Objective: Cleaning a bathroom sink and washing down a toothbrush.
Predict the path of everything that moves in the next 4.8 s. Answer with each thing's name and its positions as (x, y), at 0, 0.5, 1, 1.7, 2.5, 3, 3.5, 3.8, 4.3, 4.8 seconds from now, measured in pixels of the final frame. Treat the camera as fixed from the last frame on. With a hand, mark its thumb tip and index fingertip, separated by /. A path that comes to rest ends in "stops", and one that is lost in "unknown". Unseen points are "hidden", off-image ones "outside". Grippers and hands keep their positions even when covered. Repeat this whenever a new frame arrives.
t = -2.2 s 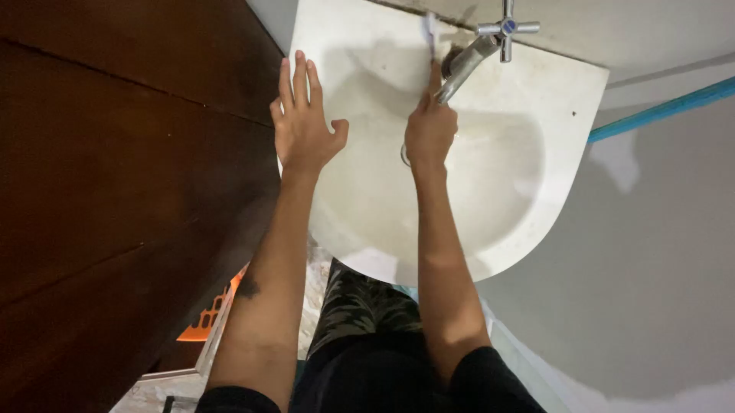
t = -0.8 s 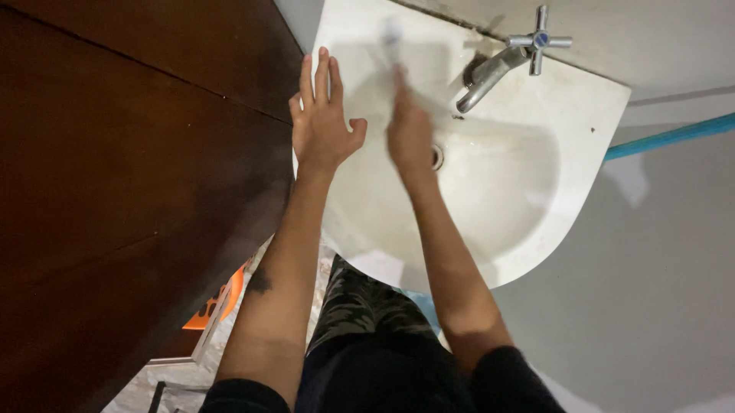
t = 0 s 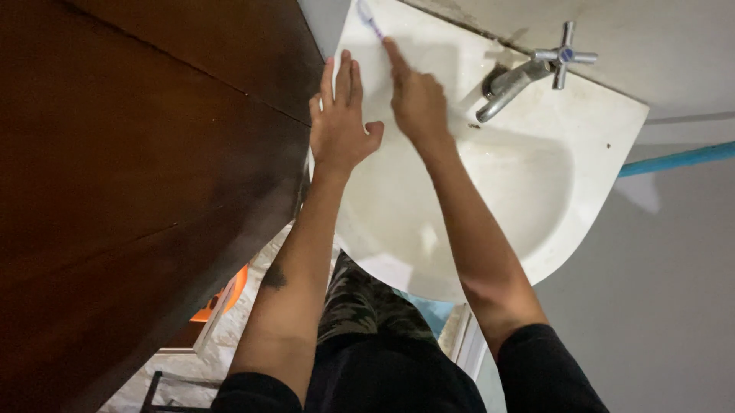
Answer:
purple and white toothbrush: (382, 38) (410, 25) (413, 18) (405, 20) (397, 21) (395, 26) (411, 11) (398, 14) (385, 21) (388, 15)
right hand: (399, 76)/(390, 36) (428, 52)/(419, 26) (440, 36)/(424, 12) (432, 53)/(413, 19) (418, 52)/(406, 21) (418, 54)/(403, 25) (434, 33)/(420, 10) (422, 39)/(405, 13) (412, 40)/(391, 16) (414, 34)/(391, 11)

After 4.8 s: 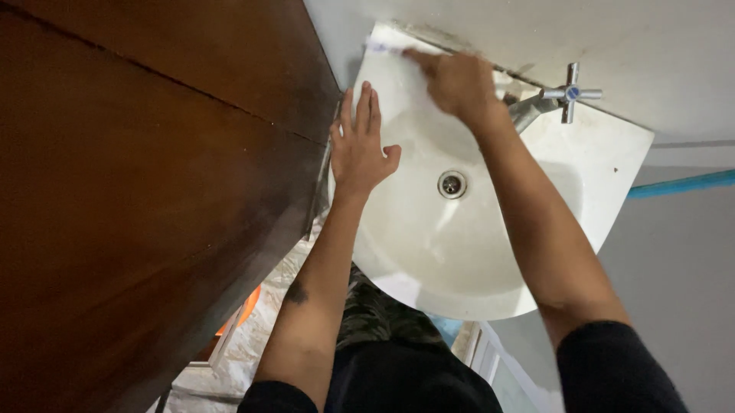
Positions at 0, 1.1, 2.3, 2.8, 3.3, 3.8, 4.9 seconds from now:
purple and white toothbrush: (403, 52) (389, 65) (417, 56) (404, 50) (417, 71) (420, 91) (420, 121)
left hand: (387, 147)/(368, 92) (359, 135)/(347, 109) (360, 136)/(352, 113) (363, 137)/(353, 113) (361, 137)/(353, 112) (355, 133)/(350, 112) (356, 132)/(352, 109)
right hand: (427, 68)/(405, 47) (411, 90)/(397, 66) (439, 81)/(425, 55) (421, 70)/(410, 50) (436, 95)/(423, 69) (444, 131)/(427, 89) (439, 155)/(429, 122)

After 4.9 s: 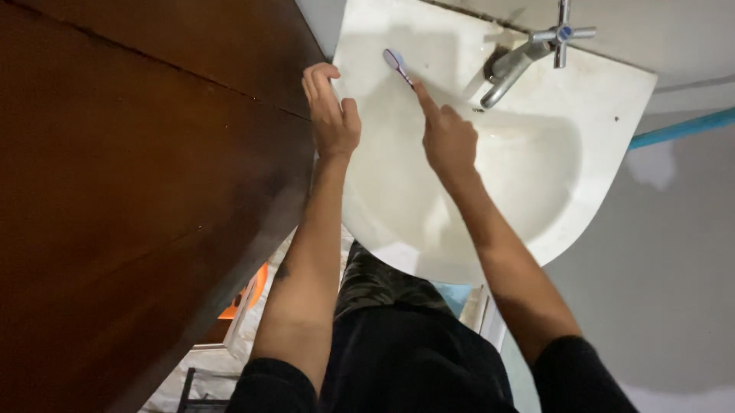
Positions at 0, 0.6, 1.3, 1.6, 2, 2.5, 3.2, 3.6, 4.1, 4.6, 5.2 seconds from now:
purple and white toothbrush: (410, 81) (429, 77) (435, 97) (441, 86) (448, 82) (416, 126) (442, 90) (437, 90) (439, 81) (451, 93) (465, 106)
left hand: (344, 99)/(337, 75) (347, 97)/(338, 76) (359, 128)/(325, 118) (359, 126)/(321, 116) (360, 122)/(324, 116) (360, 122)/(325, 116) (362, 123)/(324, 115) (362, 121)/(325, 116) (361, 121)/(324, 114) stops
right hand: (434, 116)/(420, 81) (442, 106)/(435, 75) (439, 110)/(436, 126) (442, 95)/(435, 112) (449, 89)/(440, 107) (416, 135)/(416, 148) (438, 111)/(441, 101) (445, 95)/(440, 110) (445, 89)/(447, 111) unknown

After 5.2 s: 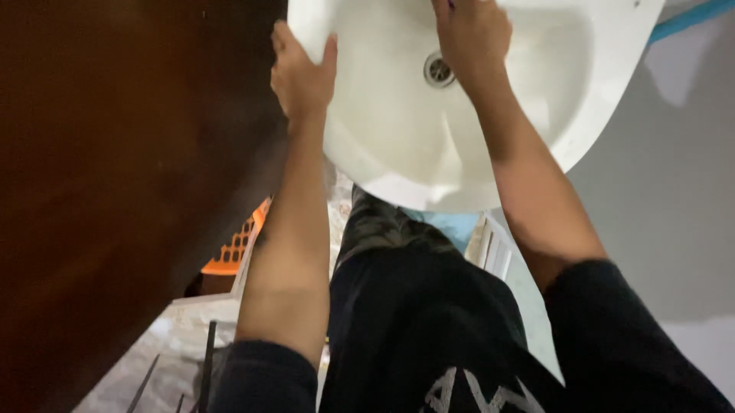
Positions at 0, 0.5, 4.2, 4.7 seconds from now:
purple and white toothbrush: (450, 6) hidden outside outside
right hand: outside/(450, 9) (484, 1)/(496, 40) (487, 12)/outside outside

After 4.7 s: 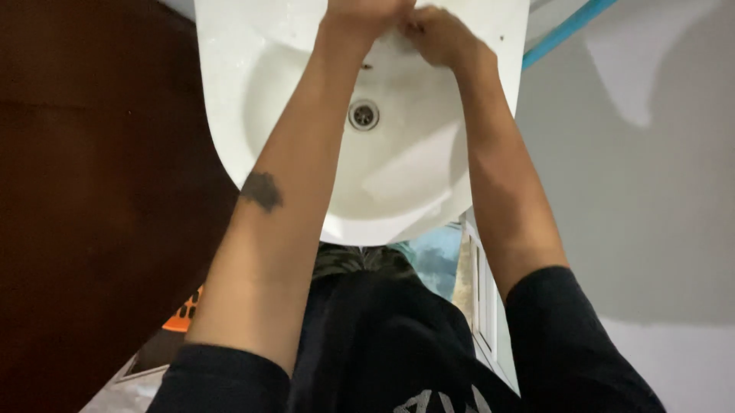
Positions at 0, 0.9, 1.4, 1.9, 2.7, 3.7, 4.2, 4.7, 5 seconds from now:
purple and white toothbrush: (386, 39) (394, 37) (393, 49) (391, 50) (363, 60) (357, 75) (367, 54) (348, 76) (356, 70)
right hand: (410, 30)/(407, 28) (407, 61)/(395, 31) (389, 73)/(393, 51) (386, 64)/(393, 42) (361, 70)/(367, 87) (358, 83)/(343, 104) (363, 68)/(355, 96) (353, 78)/(336, 103) (361, 76)/(348, 103)

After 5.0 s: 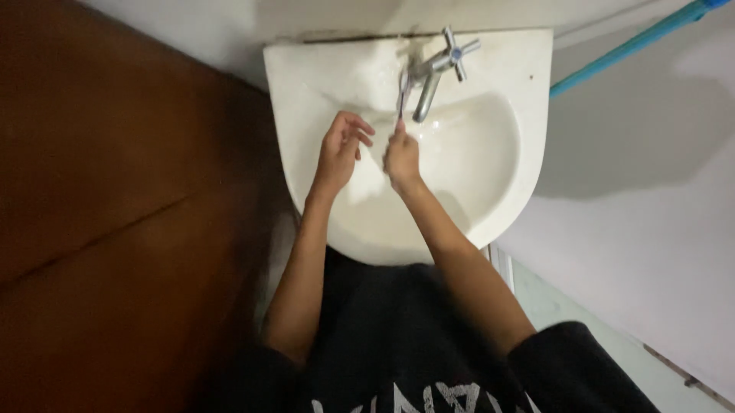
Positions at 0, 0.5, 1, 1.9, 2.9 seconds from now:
purple and white toothbrush: (401, 110) (409, 92) (440, 107) (427, 83) (431, 91)
left hand: (356, 134)/(362, 123) (357, 146)/(364, 134) (372, 154)/(380, 142) (408, 185)/(417, 164) (434, 187)/(444, 169)
right hand: (406, 114)/(395, 139) (417, 114)/(416, 130) (442, 112)/(452, 127) (437, 85)/(461, 90) (445, 94)/(468, 102)

